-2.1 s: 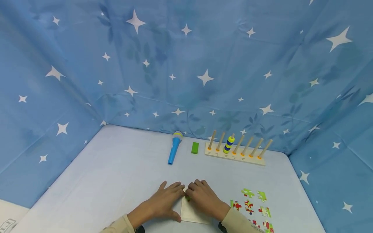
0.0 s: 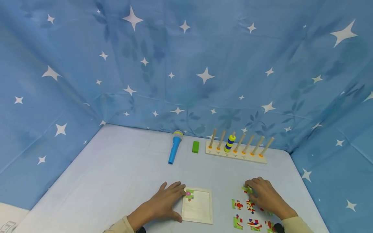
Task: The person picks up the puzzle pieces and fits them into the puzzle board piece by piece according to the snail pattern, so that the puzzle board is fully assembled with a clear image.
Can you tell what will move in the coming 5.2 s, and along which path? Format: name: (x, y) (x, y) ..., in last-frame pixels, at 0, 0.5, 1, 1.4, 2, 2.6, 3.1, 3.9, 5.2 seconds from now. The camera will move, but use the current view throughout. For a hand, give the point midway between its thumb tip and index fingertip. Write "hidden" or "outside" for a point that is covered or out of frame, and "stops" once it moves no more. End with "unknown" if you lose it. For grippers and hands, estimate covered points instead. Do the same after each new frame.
green edge puzzle piece with white clouds: (248, 190) (202, 193) (195, 194) stops
green corner puzzle piece with white spots: (264, 194) (264, 194) (264, 194) (264, 194) (264, 194) (264, 194) (263, 194) (210, 196) (207, 195)
right hand: (249, 192) (206, 195) (199, 197) (198, 198) (245, 184) (264, 199) (263, 198) (212, 199) (212, 197)

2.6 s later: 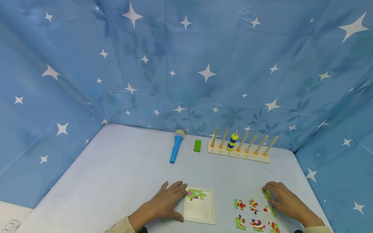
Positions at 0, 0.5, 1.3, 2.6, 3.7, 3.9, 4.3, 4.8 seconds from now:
green corner puzzle piece with white spots: (268, 194) (266, 194) (212, 196) (209, 195) (208, 196) (208, 196) hidden hidden
edge puzzle piece with red snail face: (240, 205) (240, 205) hidden hidden (239, 203) (233, 201) (198, 204) (189, 203)
right hand: (268, 199) (266, 199) (214, 199) (214, 197) (241, 207) (234, 204) (202, 207) (195, 206)

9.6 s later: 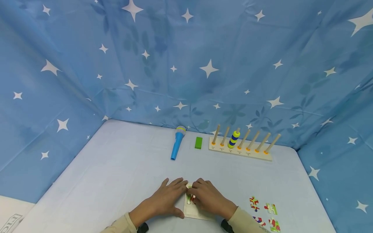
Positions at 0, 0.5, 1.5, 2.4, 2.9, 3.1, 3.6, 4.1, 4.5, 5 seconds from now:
center puzzle piece with red and yellow stripes: (255, 203) (255, 203) (255, 203) (255, 203) (255, 203) (255, 203) (254, 203) (246, 198) (208, 202) (201, 200)
right hand: (193, 199) (193, 198) (193, 200) (194, 201) (237, 192) (250, 202) (258, 208) (248, 201) (212, 203) (204, 203)

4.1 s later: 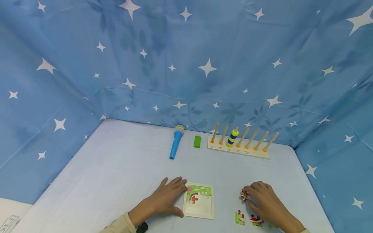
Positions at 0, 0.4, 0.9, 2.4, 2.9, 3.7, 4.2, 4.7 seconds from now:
center puzzle piece with red and yellow stripes: (245, 196) (207, 201) (200, 199) stops
green and white edge puzzle piece with red tab: (269, 206) (269, 206) (269, 206) hidden (269, 205) (267, 203) (225, 199) (207, 199)
right hand: (247, 199) (212, 201) (203, 201) (252, 198) (272, 212) (268, 209) (227, 202) (210, 203)

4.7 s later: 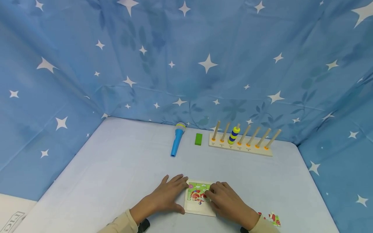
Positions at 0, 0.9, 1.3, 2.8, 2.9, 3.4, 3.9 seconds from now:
green corner puzzle piece with red and white patch: hidden hidden hidden (236, 212) (230, 209) (193, 206) (190, 205)
right hand: (211, 200) (209, 200) (216, 198) (237, 214) (232, 212) (198, 208) (193, 206)

